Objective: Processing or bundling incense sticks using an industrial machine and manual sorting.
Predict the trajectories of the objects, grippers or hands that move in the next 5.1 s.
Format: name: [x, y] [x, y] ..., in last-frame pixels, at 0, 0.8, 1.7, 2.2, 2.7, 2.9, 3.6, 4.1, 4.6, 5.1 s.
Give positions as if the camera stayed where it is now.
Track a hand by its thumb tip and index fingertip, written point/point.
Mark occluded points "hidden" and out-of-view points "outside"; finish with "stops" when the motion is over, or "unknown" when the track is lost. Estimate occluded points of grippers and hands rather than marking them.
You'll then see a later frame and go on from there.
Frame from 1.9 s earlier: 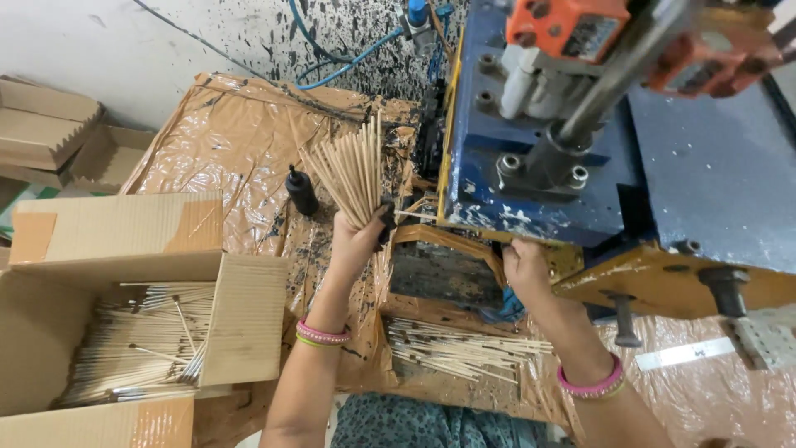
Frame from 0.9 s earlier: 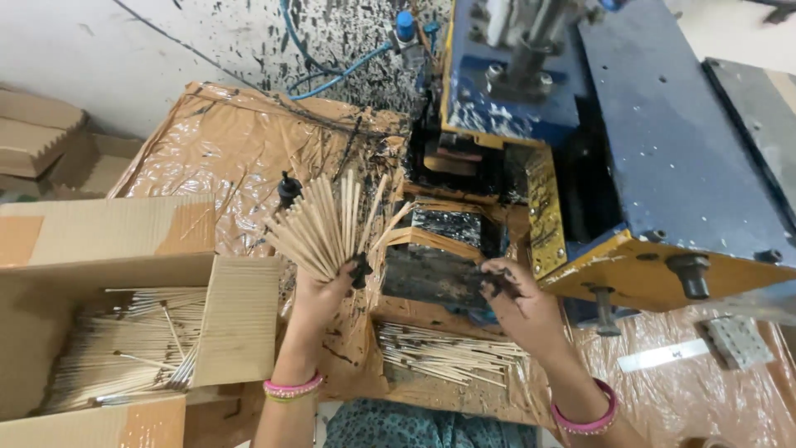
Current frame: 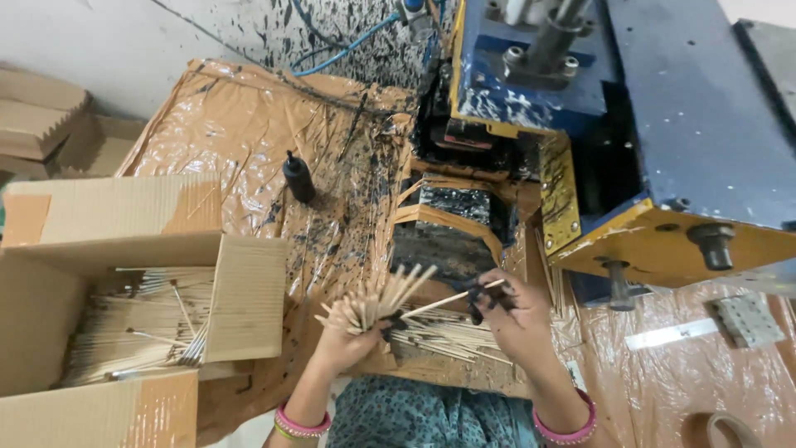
bundle of wooden sticks: [371, 309] [365, 146] [390, 278] [350, 146] [358, 153] [337, 191] [346, 186] [375, 151] [320, 207] [352, 201]
wooden stick: [450, 299] [447, 200] hidden hidden hidden hidden hidden hidden hidden hidden
wooden stick: hidden hidden [455, 282] [437, 196] [440, 203] [483, 217] hidden hidden hidden hidden
wooden stick: hidden hidden hidden hidden hidden hidden [439, 231] [423, 197] hidden hidden
wooden stick: hidden hidden hidden hidden hidden hidden hidden hidden [356, 168] [446, 245]
left hand: [382, 327]/[379, 319] [389, 190]/[394, 181] [381, 305]/[388, 299] [379, 194]/[383, 184] [385, 198]/[388, 193] [366, 228]/[373, 225] [373, 221]/[380, 211] [396, 191]/[402, 188] [353, 230]/[361, 227] [382, 237]/[390, 222]
right hand: [475, 302]/[475, 286] [505, 242]/[497, 212] [531, 306]/[545, 277] [498, 225]/[485, 211] [498, 228]/[495, 215] [549, 257]/[548, 254] [505, 243]/[499, 230] [508, 242]/[501, 219] [593, 285]/[599, 270] [512, 264]/[507, 252]

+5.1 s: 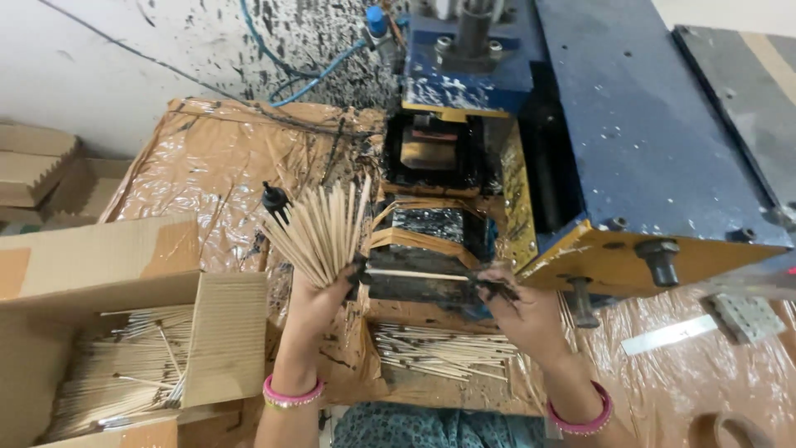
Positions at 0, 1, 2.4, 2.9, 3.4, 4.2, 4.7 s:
bundle of wooden sticks: [321, 239] [309, 330] [312, 213] [425, 319] [327, 175] [281, 276] [322, 212]
wooden stick: hidden hidden hidden [469, 318] [411, 222] hidden hidden
wooden stick: hidden hidden hidden hidden hidden [315, 243] [411, 259]
left hand: [353, 272]/[360, 257] [330, 338]/[317, 309] [349, 245]/[357, 239] [398, 334]/[407, 328] [358, 212]/[362, 216] [322, 291]/[329, 287] [349, 249]/[359, 242]
right hand: [488, 289]/[482, 277] [565, 305]/[565, 293] [509, 260]/[504, 252] [506, 327]/[510, 305] [474, 240]/[461, 225] [571, 313]/[576, 295] [481, 277]/[472, 263]

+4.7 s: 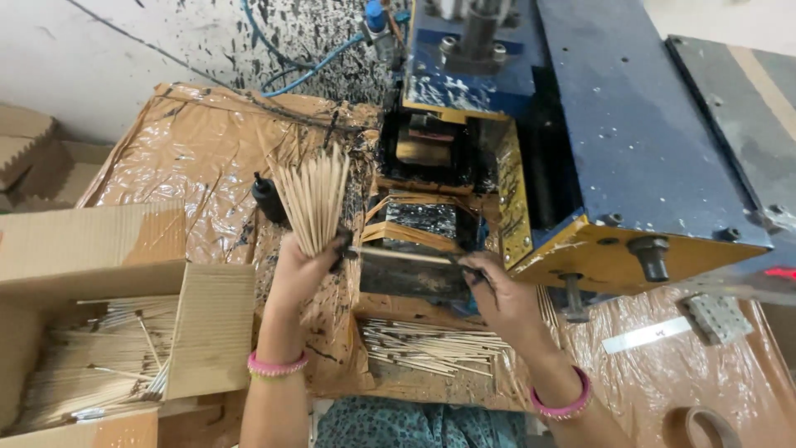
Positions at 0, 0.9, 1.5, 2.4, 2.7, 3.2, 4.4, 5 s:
bundle of wooden sticks: [313, 205] [282, 235] [331, 233] [287, 217] [313, 285] [310, 174] [411, 332] [339, 163]
wooden stick: [404, 255] [471, 231] hidden hidden hidden hidden hidden hidden
wooden stick: hidden hidden [413, 273] [441, 238] hidden hidden hidden hidden
wooden stick: hidden hidden hidden [315, 186] [379, 265] [398, 224] hidden hidden
wooden stick: hidden hidden hidden hidden hidden hidden [439, 315] [411, 218]
left hand: [341, 244]/[351, 237] [316, 262]/[326, 256] [347, 271]/[356, 259] [323, 243]/[331, 242] [339, 309]/[349, 300] [344, 213]/[346, 212] [374, 331]/[363, 329] [362, 203]/[365, 201]
right hand: [474, 273]/[465, 259] [542, 290]/[540, 283] [483, 276]/[479, 264] [507, 275]/[504, 265] [541, 317]/[547, 298] [465, 251]/[453, 233] [483, 318]/[488, 287] [473, 248]/[459, 226]

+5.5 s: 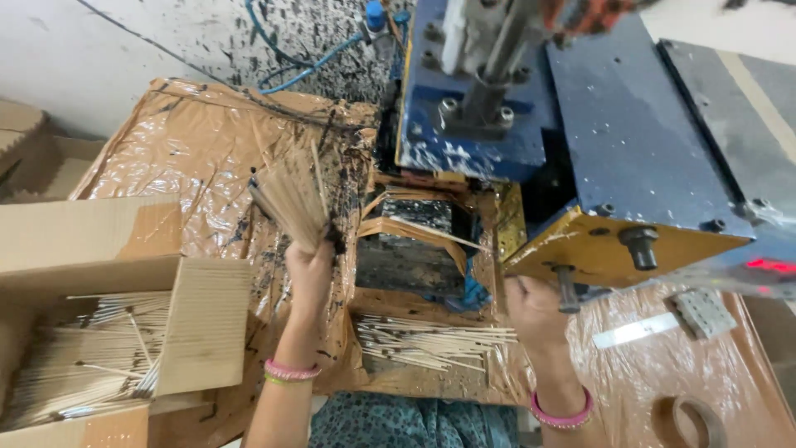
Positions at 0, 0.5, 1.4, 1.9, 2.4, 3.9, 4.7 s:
bundle of wooden sticks: [296, 205] [409, 317] [323, 170] [385, 303] [325, 155] [316, 167] [285, 241]
wooden stick: hidden hidden hidden [432, 305] [399, 210] hidden hidden
left hand: [328, 236]/[335, 235] [377, 327]/[369, 327] [352, 216]/[357, 211] [378, 314]/[386, 315] [343, 205]/[349, 201] [345, 209]/[351, 209] [321, 271]/[326, 271]
right hand: [514, 273]/[512, 262] [482, 311]/[482, 295] [480, 242]/[472, 227] [506, 322]/[514, 294] [460, 238]/[446, 223] [451, 239]/[439, 223] [556, 297]/[556, 282]

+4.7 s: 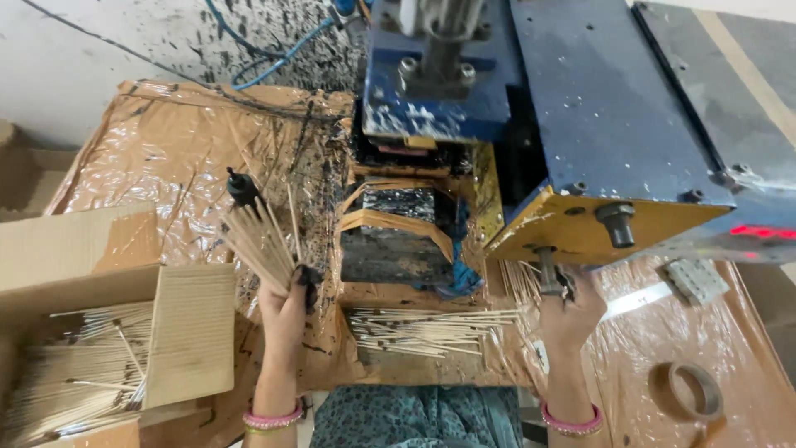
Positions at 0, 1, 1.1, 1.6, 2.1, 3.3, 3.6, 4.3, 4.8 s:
bundle of wooden sticks: [264, 246] [307, 154] [306, 152] [261, 319] [322, 245] [336, 293] [333, 245] [302, 169] [284, 286]
wooden stick: [295, 224] [383, 205] [364, 201] hidden hidden hidden hidden hidden hidden
wooden stick: hidden hidden hidden hidden hidden [387, 284] [405, 272] [388, 207] hidden
left hand: [304, 274]/[309, 273] [337, 198]/[339, 199] [336, 198]/[337, 197] [285, 326]/[284, 312] [338, 274]/[343, 271] [351, 315]/[354, 309] [340, 283]/[347, 282] [334, 202]/[337, 211] [320, 298]/[323, 304]
right hand: [546, 282]/[545, 267] [453, 241]/[443, 216] [451, 236]/[447, 218] [545, 287]/[553, 272] [460, 275]/[458, 257] [502, 311]/[502, 279] [471, 272]/[468, 262] [451, 225]/[445, 214] [523, 294]/[534, 273]

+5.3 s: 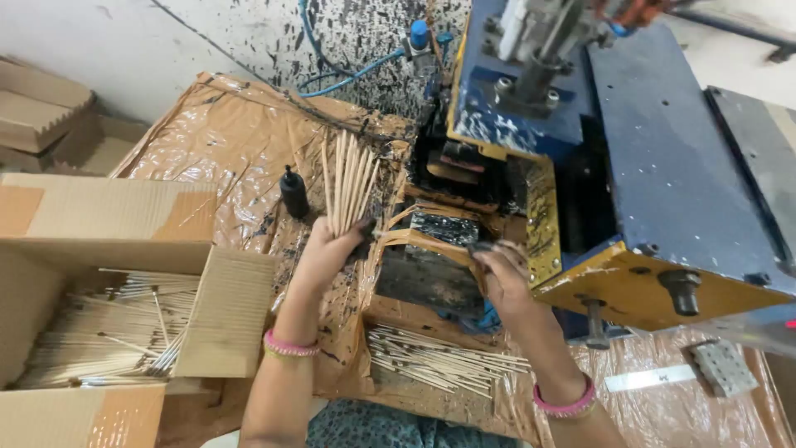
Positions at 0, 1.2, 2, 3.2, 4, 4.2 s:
bundle of wooden sticks: [347, 187] [384, 353] [368, 168] [339, 163] [300, 308] [331, 335]
wooden stick: hidden [435, 329] [413, 219] hidden hidden hidden
left hand: [364, 233]/[370, 231] [380, 334]/[367, 339] [385, 209]/[392, 206] [366, 208]/[365, 217] [318, 317]/[317, 296] [351, 323]/[351, 323]
right hand: [490, 269]/[484, 258] [491, 335]/[496, 314] [492, 259]/[487, 241] [486, 248]/[470, 230] [570, 317]/[574, 305] [532, 341]/[542, 315]

